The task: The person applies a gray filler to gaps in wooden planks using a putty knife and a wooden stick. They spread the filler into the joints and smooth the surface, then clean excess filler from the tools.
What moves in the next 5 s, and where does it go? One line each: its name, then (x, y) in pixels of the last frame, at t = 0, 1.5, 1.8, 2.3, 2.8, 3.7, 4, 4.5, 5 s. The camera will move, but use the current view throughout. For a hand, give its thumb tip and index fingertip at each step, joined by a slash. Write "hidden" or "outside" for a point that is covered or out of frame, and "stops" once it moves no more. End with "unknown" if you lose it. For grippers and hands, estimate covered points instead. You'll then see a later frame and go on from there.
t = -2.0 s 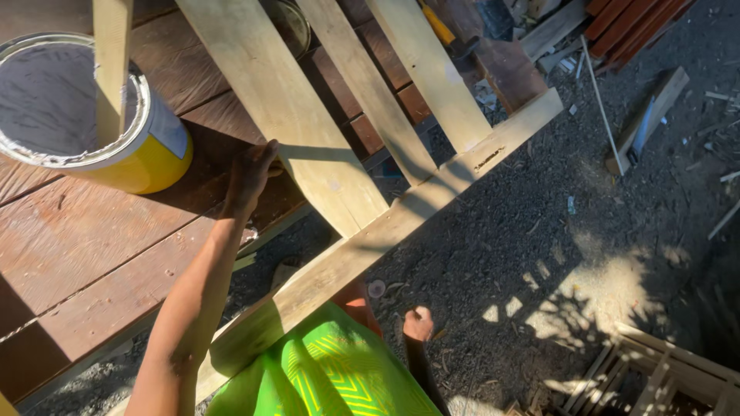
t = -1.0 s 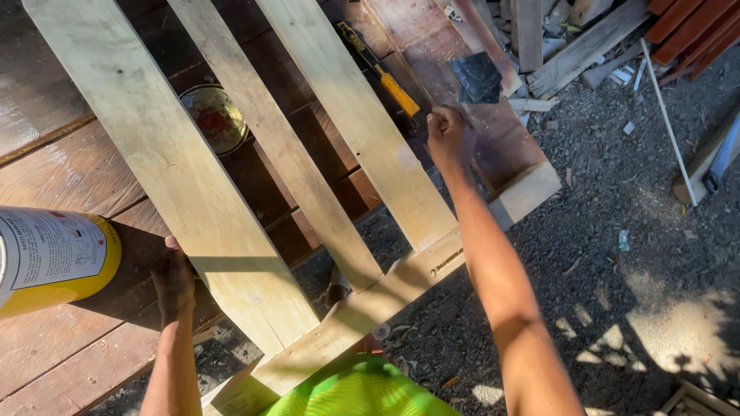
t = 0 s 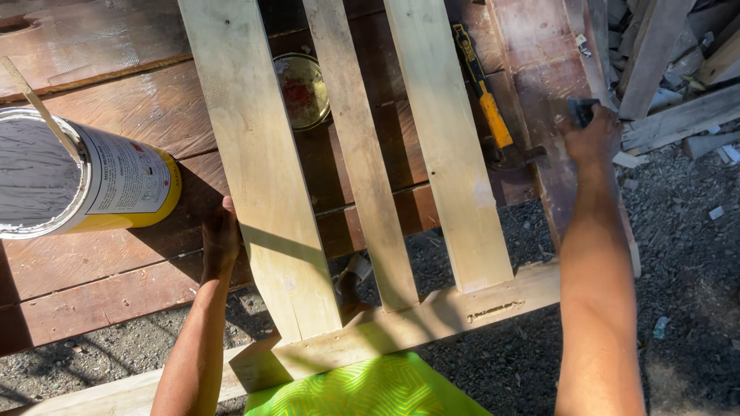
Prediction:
square metal putty scraper: (582, 111) (220, 273) (220, 292) (275, 130) outside outside outside outside (233, 7)
left hand: (229, 197)/(245, 215) (210, 289)/(223, 267) (187, 288)/(193, 270) (197, 220)/(181, 200) (206, 213)/(183, 186) (212, 210)/(189, 182) stops
right hand: (561, 124)/(597, 107) (229, 280)/(235, 261) (237, 303)/(240, 291) (270, 149)/(282, 142) outside outside outside/(239, 7) (224, 0)/(246, 13) (215, 9)/(233, 21)

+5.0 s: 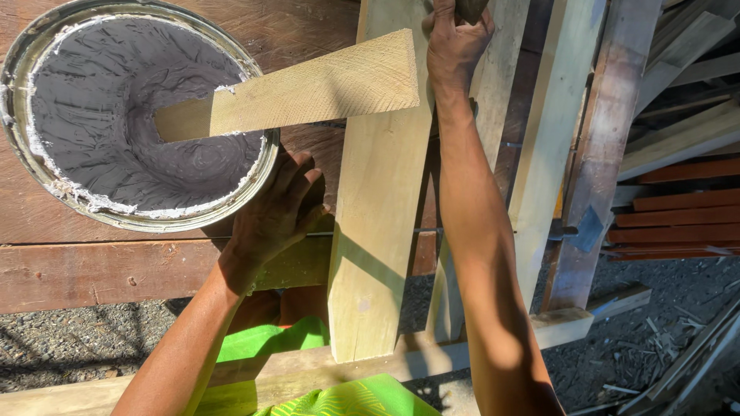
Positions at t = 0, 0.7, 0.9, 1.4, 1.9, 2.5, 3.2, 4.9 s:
square metal putty scraper: (468, 8) (444, 6) (391, 15) (509, 7) (473, 4) (468, 9) (484, 15) hidden
right hand: outside/(438, 9) outside (425, 16)/outside outside outside/(446, 30) outside/(442, 4) outside/(440, 14) unknown

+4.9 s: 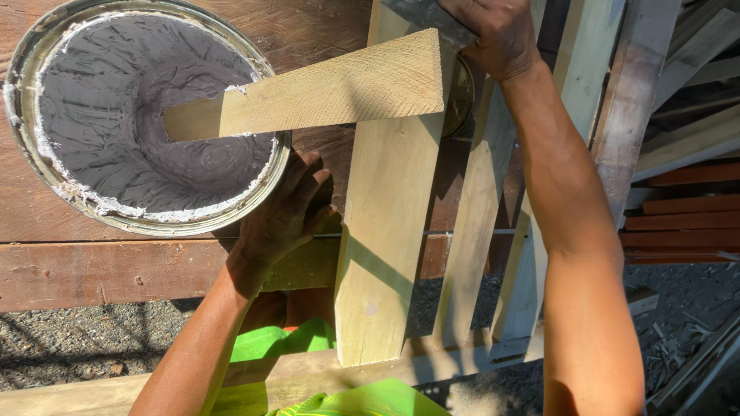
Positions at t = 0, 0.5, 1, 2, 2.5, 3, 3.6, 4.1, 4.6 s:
square metal putty scraper: hidden (504, 18) (488, 9) outside outside (509, 5) outside (485, 10) (519, 3)

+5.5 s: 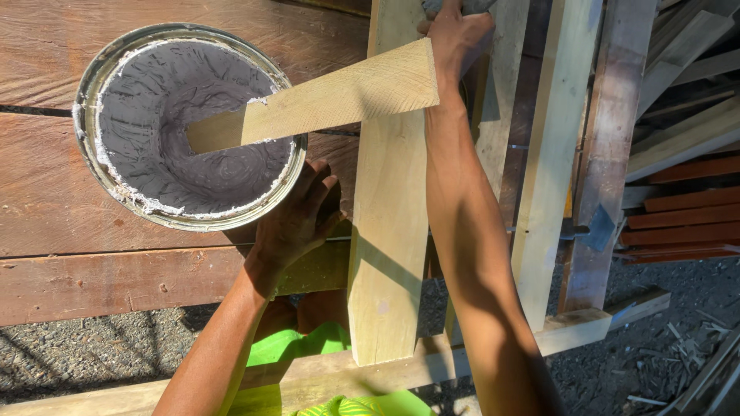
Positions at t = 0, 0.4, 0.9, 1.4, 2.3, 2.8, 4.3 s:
square metal putty scraper: (460, 6) (489, 4) (465, 5) (492, 16) (463, 17) (445, 20) (463, 20)
right hand: outside/(440, 27) (462, 10)/(482, 25) (455, 4)/(463, 26) (464, 12)/(451, 26) (444, 11)/(437, 35) (438, 19)/outside (444, 14)/(438, 34)

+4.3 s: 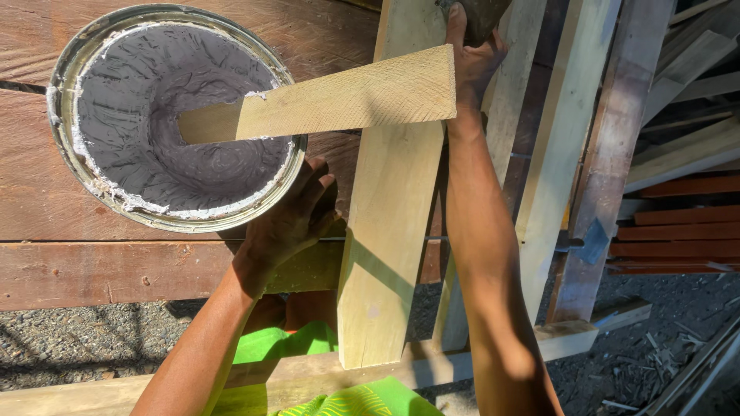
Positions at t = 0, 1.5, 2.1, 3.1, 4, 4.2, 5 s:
square metal putty scraper: (476, 16) (489, 12) (499, 0) outside outside outside (466, 13)
right hand: (457, 8)/(450, 29) outside/(468, 5) outside (471, 3)/(458, 22) outside outside (471, 1)/outside

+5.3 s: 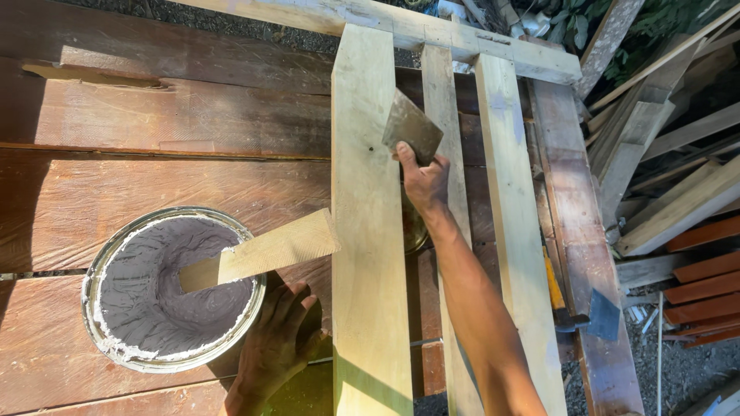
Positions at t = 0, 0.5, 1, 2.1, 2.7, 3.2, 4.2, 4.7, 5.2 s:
square metal putty scraper: (412, 128) (382, 160) (395, 130) (403, 129) (394, 132) (405, 126) (489, 182) outside outside
left hand: (321, 332)/(310, 297) (323, 330)/(310, 296) (324, 334)/(310, 301) (322, 332)/(310, 298) (323, 331)/(311, 297) (323, 330)/(310, 296) (313, 344)/(299, 311) (311, 343)/(297, 318) outside
right hand: (401, 145)/(399, 145) (384, 152)/(384, 142) (387, 147)/(388, 150) (396, 138)/(389, 148) (386, 147)/(386, 152) (396, 142)/(399, 142) (472, 202)/(476, 207) outside outside

